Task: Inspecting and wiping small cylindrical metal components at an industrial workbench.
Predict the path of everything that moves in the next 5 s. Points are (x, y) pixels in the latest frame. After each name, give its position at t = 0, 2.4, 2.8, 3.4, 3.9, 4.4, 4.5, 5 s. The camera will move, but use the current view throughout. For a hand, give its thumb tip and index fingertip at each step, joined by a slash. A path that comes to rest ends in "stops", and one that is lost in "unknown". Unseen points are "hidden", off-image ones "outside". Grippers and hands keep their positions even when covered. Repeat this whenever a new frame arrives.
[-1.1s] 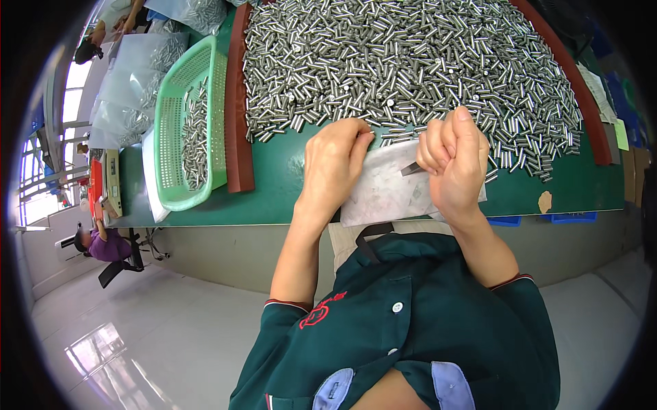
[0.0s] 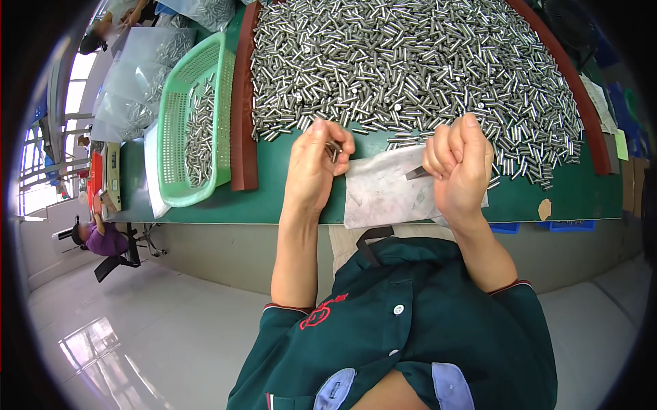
small steel pin: hidden (349, 138) (349, 138) (393, 182) (396, 180) stops
left hand: (325, 124)/(342, 134) (345, 134)/(348, 128) (351, 141)/(349, 132) (389, 190)/(385, 175) (387, 185)/(380, 184) stops
right hand: (468, 116)/(460, 158) (469, 117)/(459, 157) (469, 117)/(459, 158) (470, 117)/(460, 158) (466, 116)/(455, 158) (464, 117)/(454, 159) (462, 118)/(452, 160) (434, 122)/(429, 166)

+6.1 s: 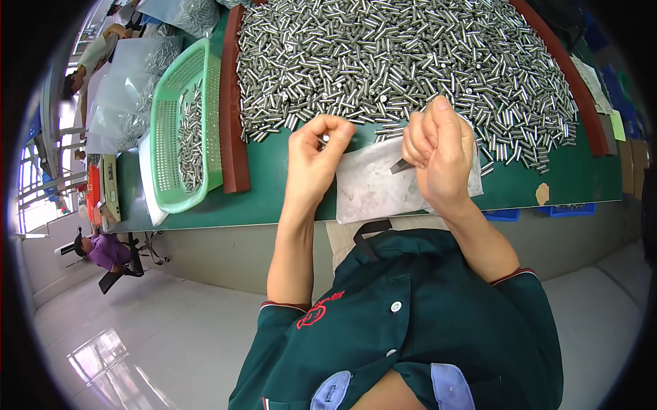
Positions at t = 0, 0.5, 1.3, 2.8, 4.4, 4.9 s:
small steel pin: hidden (357, 125) (344, 131) (385, 176) (353, 156) hidden
handful of steel pins: (323, 139) hidden hidden hidden hidden (335, 165)
left hand: (343, 127)/(346, 131) (351, 132)/(347, 129) (337, 128)/(344, 131) (378, 180)/(371, 182) (343, 152)/(357, 145) (331, 137)/(342, 152)

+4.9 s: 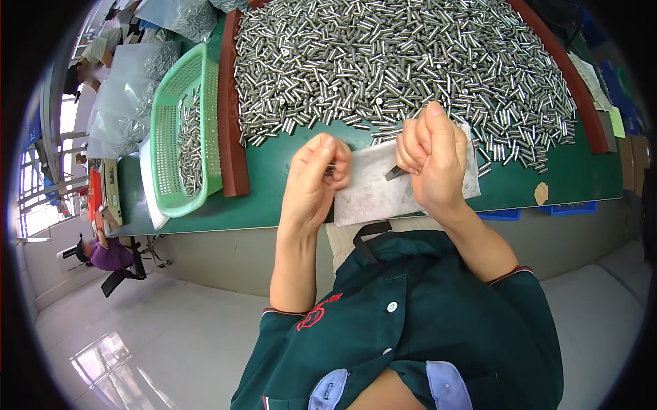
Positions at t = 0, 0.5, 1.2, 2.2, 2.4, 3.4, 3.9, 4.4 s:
small steel pin: hidden (367, 136) (381, 175) (380, 172) (365, 169) (343, 160) hidden hidden
handful of steel pins: (331, 169) hidden hidden hidden (338, 179) (335, 183) hidden hidden
left hand: (326, 141)/(337, 157) (354, 141)/(352, 138) (373, 180)/(368, 181) (373, 180)/(367, 181) (361, 173)/(359, 173) (331, 152)/(355, 147) (164, 159)/(160, 148) (164, 286)/(162, 269)
right hand: (434, 106)/(430, 149) (434, 108)/(429, 150) (442, 110)/(436, 155) (415, 121)/(413, 164) (432, 113)/(426, 156) (436, 109)/(428, 153) (432, 107)/(427, 151) (442, 103)/(447, 143)

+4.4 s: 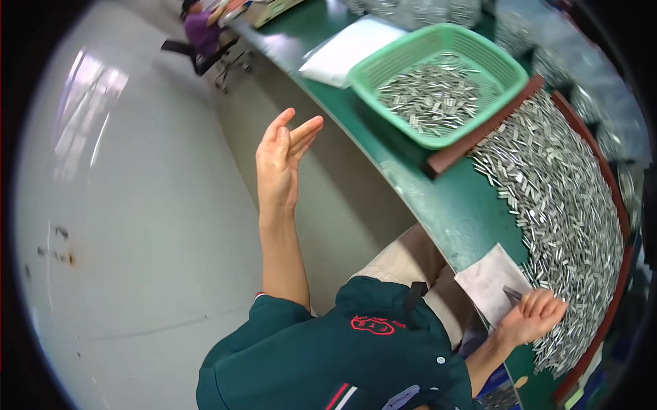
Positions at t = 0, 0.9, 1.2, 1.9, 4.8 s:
left hand: (281, 125)/(293, 112) (274, 157)/(264, 137) (281, 167)/(258, 141) (514, 244)/(518, 243) (507, 241)/(513, 238)

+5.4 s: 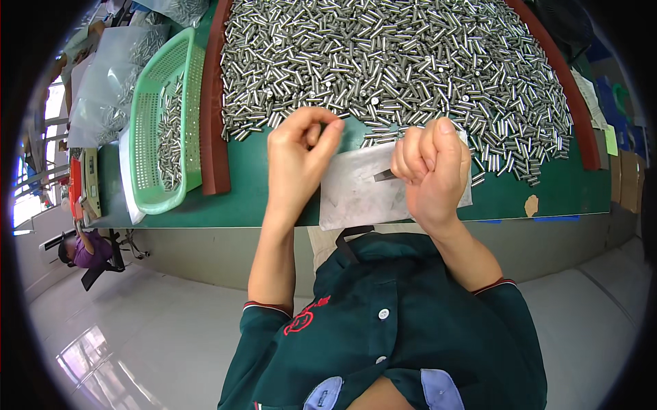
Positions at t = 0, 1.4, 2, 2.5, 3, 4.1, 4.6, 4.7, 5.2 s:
small steel pin: hidden hidden hidden (334, 113) (337, 126) (372, 173) (372, 171) (372, 171) (337, 157)
left hand: (334, 128)/(327, 130) (320, 120)/(332, 113) (314, 110)/(319, 115) (331, 121)/(326, 117) (334, 139)/(331, 135) (360, 178)/(358, 178) (361, 178)/(357, 179) (361, 177)/(357, 178) (333, 161)/(336, 149)
right hand: (442, 120)/(431, 165) (440, 120)/(430, 166) (441, 120)/(433, 164) (440, 120)/(432, 164) (442, 119)/(431, 164) (455, 116)/(441, 163) (458, 115)/(441, 158) (456, 114)/(439, 157) (459, 119)/(444, 162)

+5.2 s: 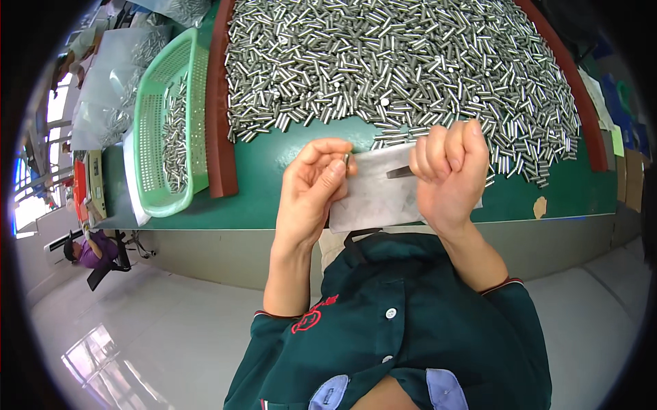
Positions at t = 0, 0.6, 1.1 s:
small steel pin: hidden (330, 108) (335, 127)
left hand: (342, 163)/(345, 151) (329, 117)/(316, 114) (331, 133)/(331, 125)

